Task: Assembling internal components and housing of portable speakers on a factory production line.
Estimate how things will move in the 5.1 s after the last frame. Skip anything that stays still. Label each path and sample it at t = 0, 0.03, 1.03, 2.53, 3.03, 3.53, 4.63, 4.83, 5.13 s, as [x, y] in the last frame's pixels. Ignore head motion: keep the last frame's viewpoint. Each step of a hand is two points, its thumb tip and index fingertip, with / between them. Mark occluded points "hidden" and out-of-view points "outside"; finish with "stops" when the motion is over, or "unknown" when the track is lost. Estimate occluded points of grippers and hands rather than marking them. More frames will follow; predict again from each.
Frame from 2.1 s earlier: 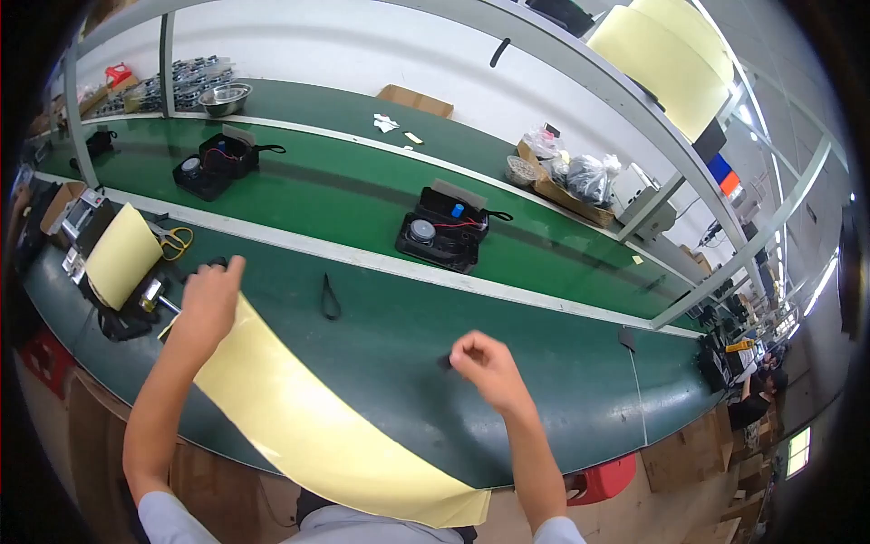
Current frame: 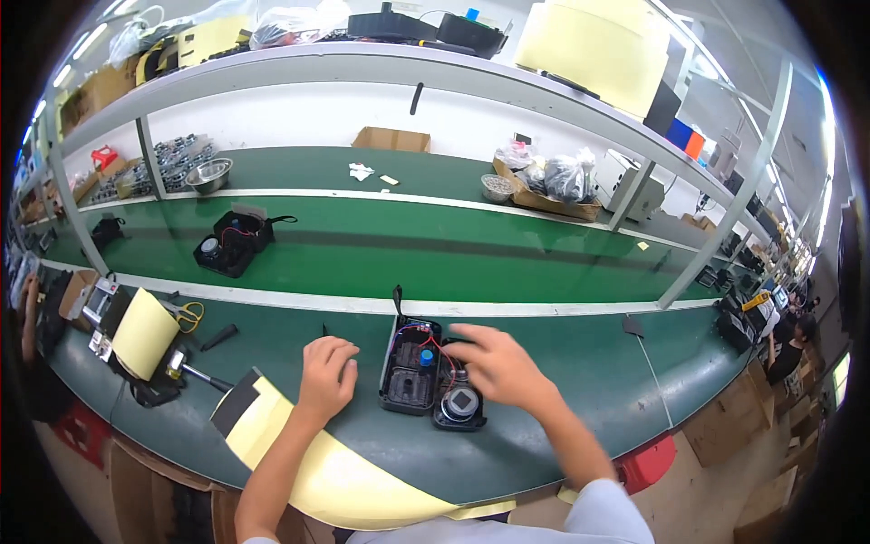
black portable speaker: [432, 377] [432, 376] [470, 366] [458, 361] [455, 364] [447, 365] [442, 363] stops
small black foam pad: [462, 400] [462, 400] [490, 380] hidden hidden hidden hidden hidden hidden
left hand: [350, 366]/[354, 354] [363, 369]/[367, 356] [445, 370]/[435, 342] [439, 363]/[439, 350] [440, 367]/[437, 357] [435, 354]/[432, 344] [427, 352]/[427, 349] stops
right hand: [464, 372]/[446, 362] [479, 369]/[464, 354] [518, 363]/[480, 353] [480, 370]/[483, 326] [476, 380]/[474, 335] [474, 385]/[469, 338] [477, 393]/[471, 343] [476, 391]/[472, 341] [453, 366]/[442, 326]

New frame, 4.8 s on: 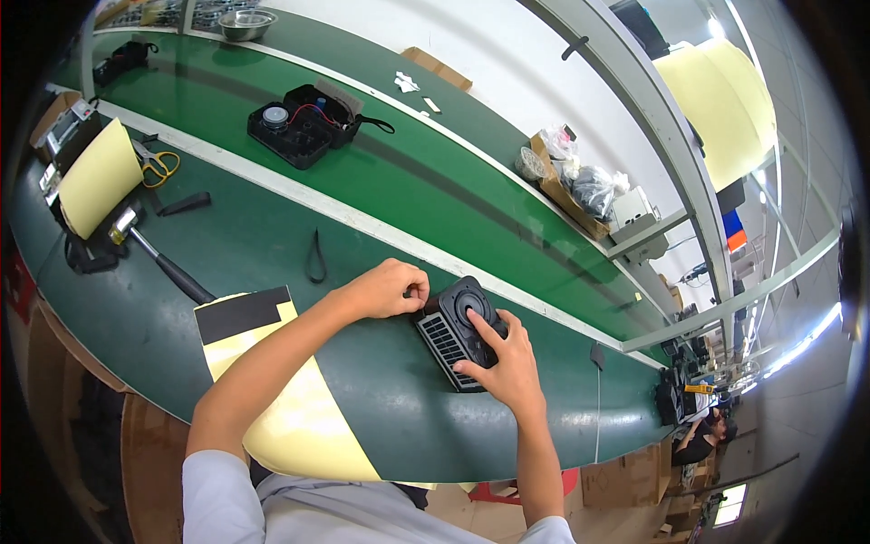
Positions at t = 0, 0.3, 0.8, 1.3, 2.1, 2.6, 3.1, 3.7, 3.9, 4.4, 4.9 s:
black portable speaker: [457, 333] [455, 339] [446, 317] [393, 318] [421, 350] [502, 225] [488, 232] [526, 249] stops
black portable speaker: [303, 124] [303, 124] [303, 124] [303, 124] [303, 124] [303, 124] [303, 124] [303, 124] [303, 124] [303, 124] [358, 137]
yellow backing sheet with black pads: [295, 404] [295, 404] [295, 404] [295, 404] [295, 404] [295, 404] [295, 404] [295, 404] [291, 416] [275, 410] [275, 410]
left hand: [419, 304]/[418, 300] [417, 307]/[415, 301] [440, 278]/[451, 258] [403, 271]/[405, 259] [434, 332]/[433, 303] [467, 280]/[467, 240] [475, 339]/[486, 301] [362, 137]/[375, 118] [343, 121]/[356, 107] [283, 88]/[299, 78] [271, 81]/[282, 71]
right hand: [457, 367]/[474, 313] [445, 333]/[452, 286] [439, 316]/[453, 282] [444, 365]/[466, 346] [443, 395]/[477, 336] [502, 257]/[524, 215] [485, 244]/[508, 217] [326, 325]/[319, 296] [282, 351]/[273, 323] [342, 196]/[345, 200] [356, 149]/[365, 153]

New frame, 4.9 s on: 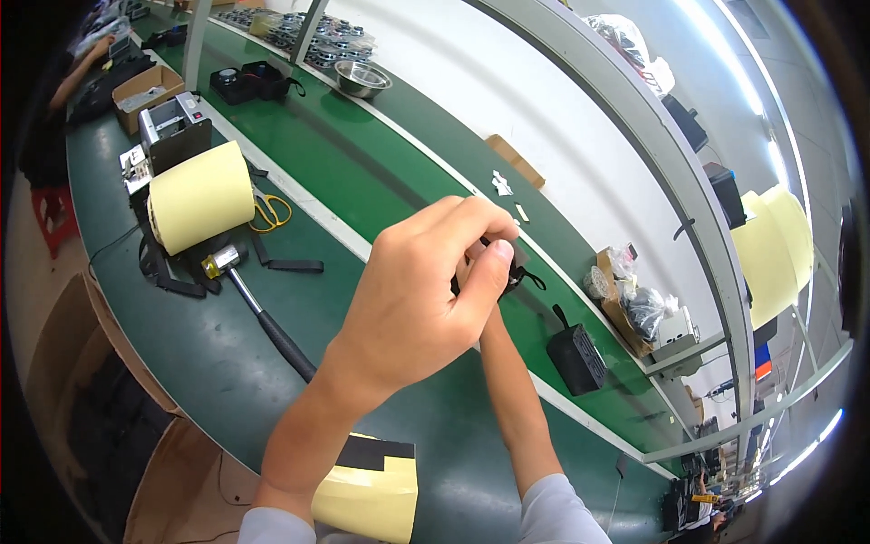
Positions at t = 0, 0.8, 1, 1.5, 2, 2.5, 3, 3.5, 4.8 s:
black portable speaker: [500, 272] [502, 282] [496, 285] [471, 435] [498, 441] [513, 452] [514, 454] [522, 454] [486, 442]
small black foam pad: hidden hidden hidden [485, 467] [485, 467] [481, 461] [488, 459] [504, 457] hidden
left hand: [498, 246]/[504, 235] [516, 270]/[521, 263] [511, 274]/[515, 266] [531, 378]/[531, 369] [439, 482]/[447, 474] [450, 485]/[457, 479] [440, 447]/[437, 424] [472, 423]/[477, 407] [455, 408]/[456, 395]
right hand: [457, 250]/[463, 255] [479, 264]/[480, 256] [480, 272]/[483, 264] [458, 436]/[454, 427] [511, 450]/[514, 433] [519, 450]/[503, 432] [515, 442]/[501, 431] [539, 421]/[522, 402] [485, 431]/[513, 386]

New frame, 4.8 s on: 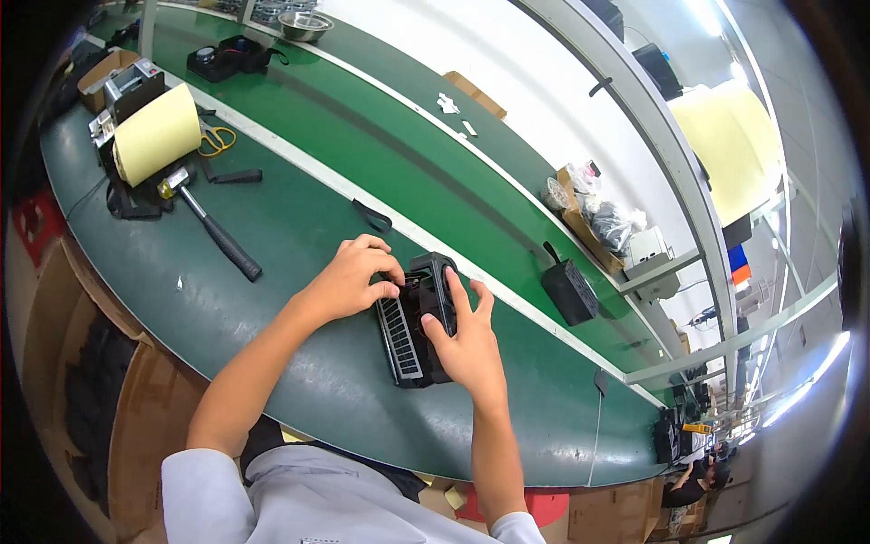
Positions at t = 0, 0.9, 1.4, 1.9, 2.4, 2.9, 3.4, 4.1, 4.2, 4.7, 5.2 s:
left hand: [395, 298]/[396, 284] [399, 297]/[390, 266] [394, 297]/[388, 263] [377, 288]/[382, 279] [376, 286]/[375, 283] [372, 270]/[372, 260] [382, 283]/[382, 276] [385, 297]/[388, 275] [378, 293]/[384, 276] [381, 281]/[378, 279] [366, 295]/[370, 286]
right hand: [426, 319]/[454, 271] [415, 333]/[431, 279] [413, 336]/[426, 280] [403, 345]/[418, 286] [401, 318]/[418, 273] [411, 309]/[426, 266] [410, 310]/[424, 268] [408, 311]/[420, 268] [407, 310]/[420, 267] [413, 309]/[423, 266] [403, 316]/[415, 271]

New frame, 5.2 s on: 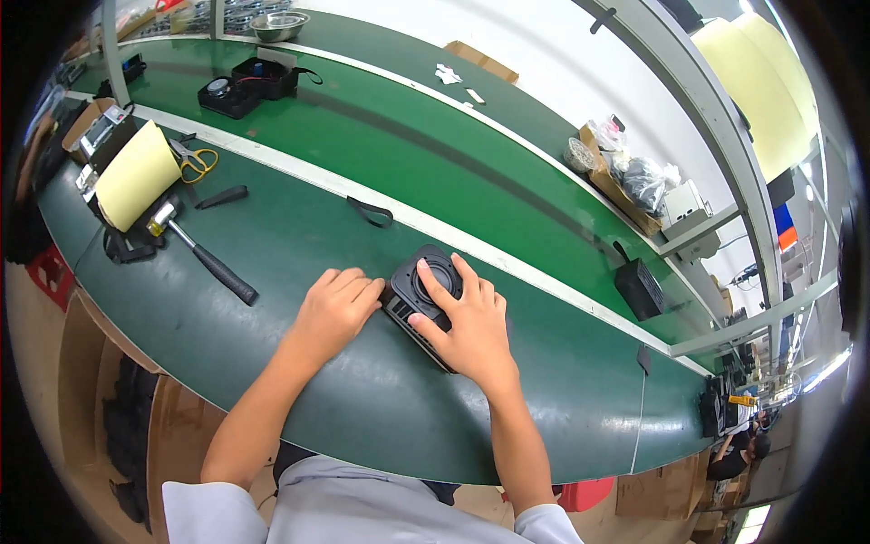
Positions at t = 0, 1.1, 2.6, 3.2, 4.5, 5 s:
black portable speaker: [432, 305] [445, 345] [432, 357] [457, 401] [547, 223] [547, 223]
left hand: [372, 300]/[374, 291] [419, 323]/[402, 284] [416, 306]/[396, 318] [429, 421]/[433, 350] [419, 527]/[423, 529] [425, 457]/[427, 425]
right hand: [413, 320]/[420, 268] [476, 356]/[499, 322] [453, 311]/[455, 317] [461, 430]/[441, 347] [509, 533]/[470, 534] [461, 466]/[465, 468]

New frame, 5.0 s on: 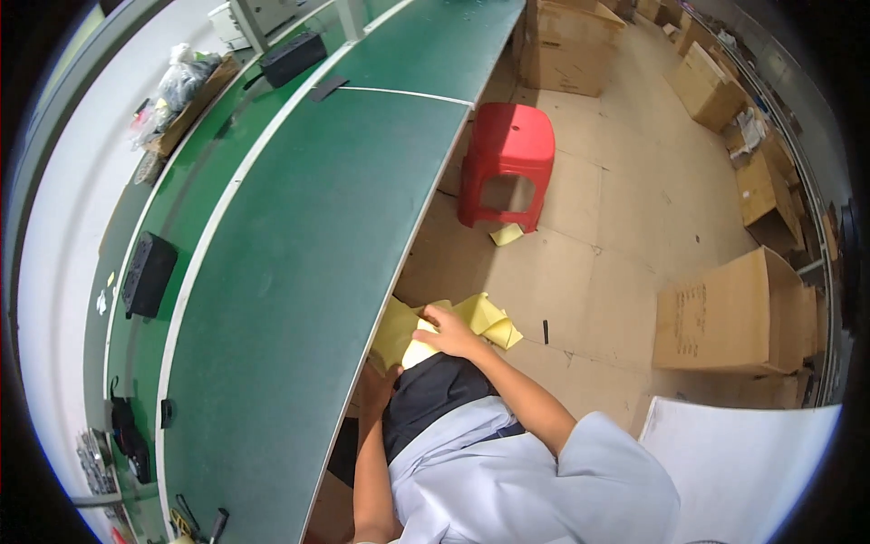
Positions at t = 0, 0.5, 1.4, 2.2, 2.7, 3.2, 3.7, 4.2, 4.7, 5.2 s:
yellow backing sheet with black pads: [415, 340] [444, 397] [432, 417] [316, 417] [311, 414] [299, 406] [307, 406] [298, 390] [313, 389] [301, 413]
small black foam pad: hidden hidden hidden [233, 388] [247, 387] [245, 381] [217, 358] [255, 398] [335, 461] [119, 445]
left hand: [399, 367]/[373, 353] [358, 369]/[352, 357] [410, 442]/[388, 432] [279, 450]/[237, 440] [296, 440]/[254, 424] [301, 438]/[262, 419] [320, 445]/[261, 425] [354, 433]/[293, 401] [342, 425]/[313, 386] [338, 451]/[301, 414]
right hand: [408, 335]/[417, 325] [516, 410]/[512, 409] [457, 387]/[431, 338] [270, 392]/[266, 374] [259, 385]/[237, 384] [246, 372]/[234, 373] [216, 363]/[221, 361] [407, 412]/[409, 404] [325, 453]/[327, 447] [109, 438]/[114, 437]

